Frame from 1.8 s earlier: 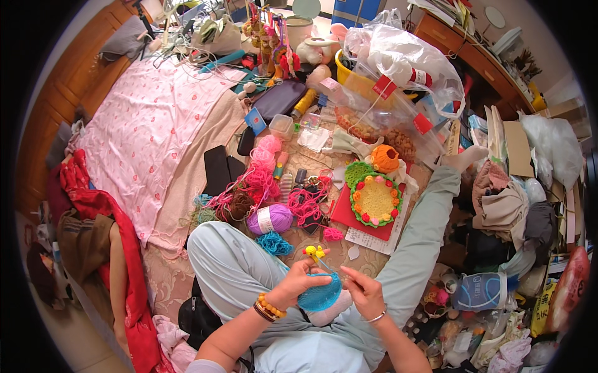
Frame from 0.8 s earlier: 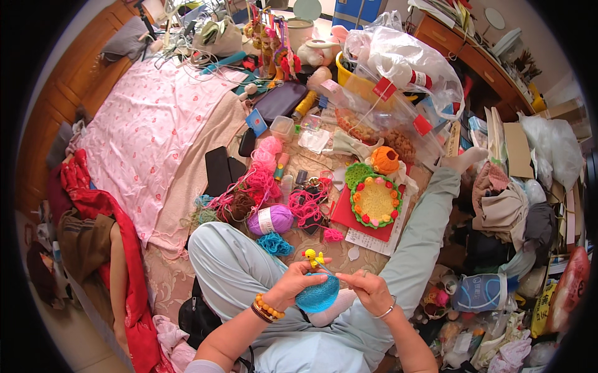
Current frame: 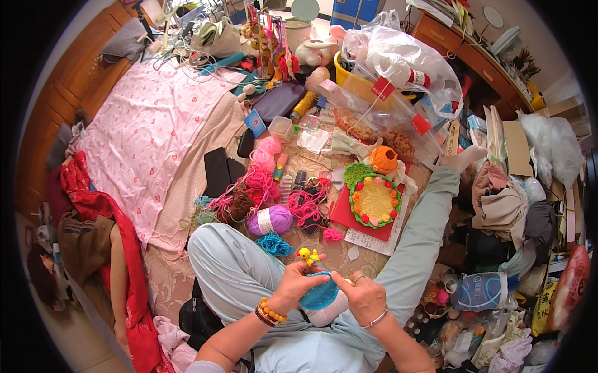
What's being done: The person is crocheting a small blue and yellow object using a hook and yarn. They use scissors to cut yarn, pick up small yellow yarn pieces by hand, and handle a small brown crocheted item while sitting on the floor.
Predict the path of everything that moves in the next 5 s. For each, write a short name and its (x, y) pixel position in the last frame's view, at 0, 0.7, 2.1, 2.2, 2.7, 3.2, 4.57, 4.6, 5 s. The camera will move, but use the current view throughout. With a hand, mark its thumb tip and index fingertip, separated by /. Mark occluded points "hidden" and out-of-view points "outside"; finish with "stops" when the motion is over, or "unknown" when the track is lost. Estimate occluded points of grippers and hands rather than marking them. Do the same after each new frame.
blue crochet piece: (320, 292) (319, 291) (320, 293) (320, 292) (324, 292) (319, 294) (326, 301) (326, 301) (329, 306)
crochet hook: (336, 275) (341, 272) (340, 274) (344, 275) (337, 267) (347, 280) (338, 280) stops
left hand: (328, 277)/(326, 258) (325, 276)/(327, 257) (331, 278)/(334, 259) (330, 277)/(335, 262) (336, 278)/(335, 252) (331, 280)/(338, 265) (338, 291)/(342, 284) (337, 291)/(341, 285) (342, 299)/(338, 297)
right hand: (349, 288)/(336, 275) (350, 283)/(347, 269) (360, 282)/(348, 270) (364, 283)/(348, 273) (345, 280)/(337, 269) (360, 287)/(350, 278) (346, 293)/(339, 279) (346, 293)/(339, 279) (340, 304)/(331, 283)

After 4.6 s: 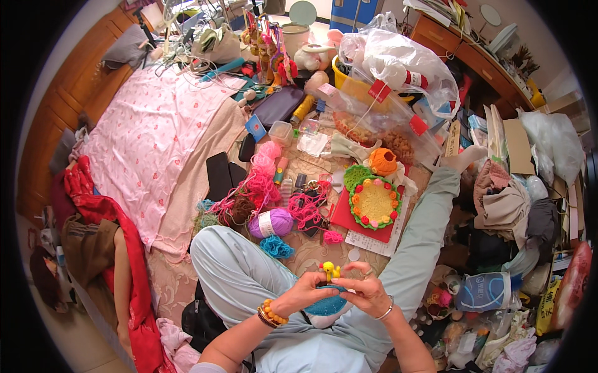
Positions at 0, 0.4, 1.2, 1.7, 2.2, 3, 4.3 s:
blue crochet piece: (325, 302) (328, 306) (325, 298) (331, 279) (354, 304) (334, 300) (332, 303)
crochet hook: (336, 281) (337, 278) (339, 273) (341, 268) (367, 268) (353, 285) (346, 288)
left hand: (336, 291)/(340, 286) (340, 300)/(337, 298) (334, 290)/(339, 274) (330, 281)/(332, 263) (361, 292)/(366, 266) (344, 288)/(347, 266) (342, 290)/(337, 261)
right hand: (345, 294)/(337, 280) (339, 305)/(329, 283) (344, 289)/(341, 274) (344, 277)/(338, 265) (373, 280)/(370, 267) (363, 296)/(358, 286) (344, 294)/(347, 285)

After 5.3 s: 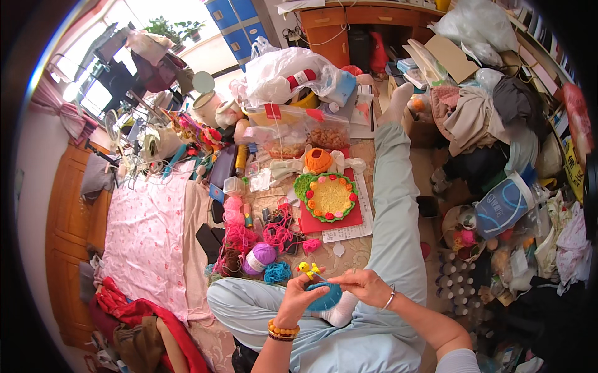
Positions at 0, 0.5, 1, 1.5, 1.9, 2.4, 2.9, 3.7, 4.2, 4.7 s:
crochet hook: (329, 281) (331, 280) (333, 281) (335, 276) (341, 282) (333, 273) (343, 282) (331, 281) stops
left hand: (328, 289)/(326, 272) (333, 287)/(313, 256) (333, 288)/(303, 253) (327, 284)/(311, 261) (325, 288)/(318, 261) (330, 287)/(320, 261) (323, 292)/(325, 273) (322, 283)/(322, 267) (323, 283)/(320, 267) (329, 284)/(313, 260)
right hand: (345, 288)/(329, 280) (344, 290)/(332, 279) (347, 285)/(335, 279) (342, 287)/(335, 275) (356, 283)/(343, 279) (343, 285)/(334, 272) (357, 283)/(342, 279) (355, 282)/(333, 279) (353, 285)/(334, 279) (337, 288)/(330, 276)

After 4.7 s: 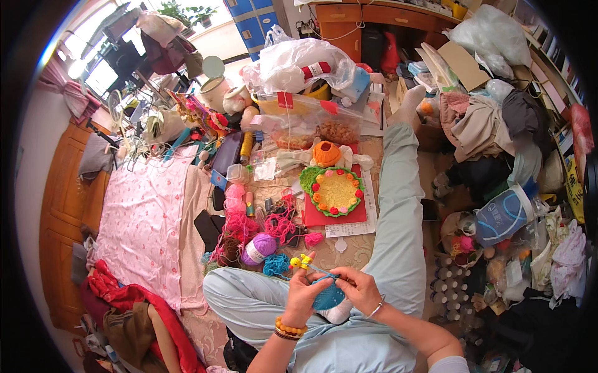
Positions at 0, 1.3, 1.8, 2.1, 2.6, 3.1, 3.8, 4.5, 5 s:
crochet hook: (332, 272) (332, 275) (333, 273) (340, 275) (334, 271) (344, 278) (337, 271) (334, 268) (335, 277)
left hand: (331, 280)/(315, 255) (332, 284)/(320, 253) (327, 278)/(317, 253) (325, 281)/(322, 258) (331, 283)/(324, 260) (325, 285)/(326, 274) (327, 282)/(323, 259) (329, 284)/(326, 261) (323, 282)/(326, 274)
right hand: (338, 284)/(332, 272) (345, 283)/(334, 275) (344, 282)/(336, 270) (358, 278)/(343, 274) (342, 282)/(334, 271) (358, 281)/(345, 274) (351, 279)/(339, 272) (343, 275)/(335, 268) (359, 279)/(339, 278)

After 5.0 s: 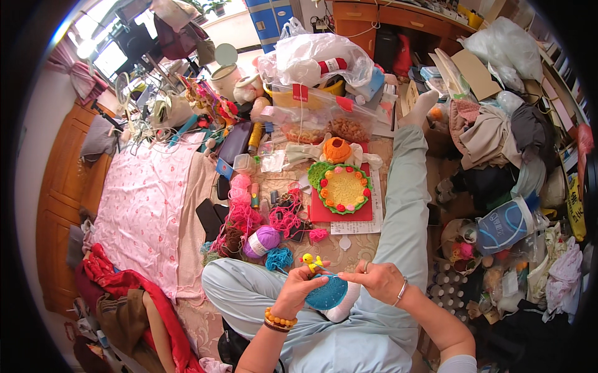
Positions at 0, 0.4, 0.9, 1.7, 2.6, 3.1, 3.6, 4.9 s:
left hand: (327, 279)/(329, 272) (328, 279)/(328, 270) (332, 280)/(330, 273) (336, 278)/(327, 258) (334, 281)/(333, 269) (335, 283)/(330, 257) (329, 277)/(328, 257) (332, 284)/(328, 280)
right hand: (362, 278)/(343, 276) (360, 279)/(341, 275) (356, 284)/(344, 275) (340, 282)/(339, 272) (346, 285)/(335, 273) (349, 280)/(338, 274) (353, 277)/(346, 269) (345, 277)/(336, 273)

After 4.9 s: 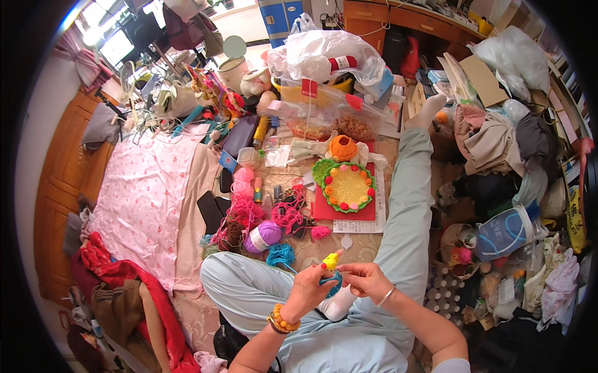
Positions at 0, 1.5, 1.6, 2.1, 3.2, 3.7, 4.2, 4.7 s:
blue crochet piece: (332, 283) (329, 296) (331, 295) (325, 293) (329, 292) (323, 291) (330, 288) (319, 291)
left hand: (333, 282)/(328, 279) (336, 281)/(332, 262) (336, 278)/(330, 262) (329, 281)/(331, 271) (337, 281)/(310, 245) (328, 279)/(315, 249) (334, 281)/(326, 253) (327, 280)/(325, 255)
right hand: (346, 276)/(337, 272) (347, 284)/(341, 276) (340, 282)/(340, 276) (354, 286)/(338, 277) (349, 284)/(338, 273) (355, 279)/(347, 269) (347, 279)/(337, 269) (360, 281)/(349, 273)

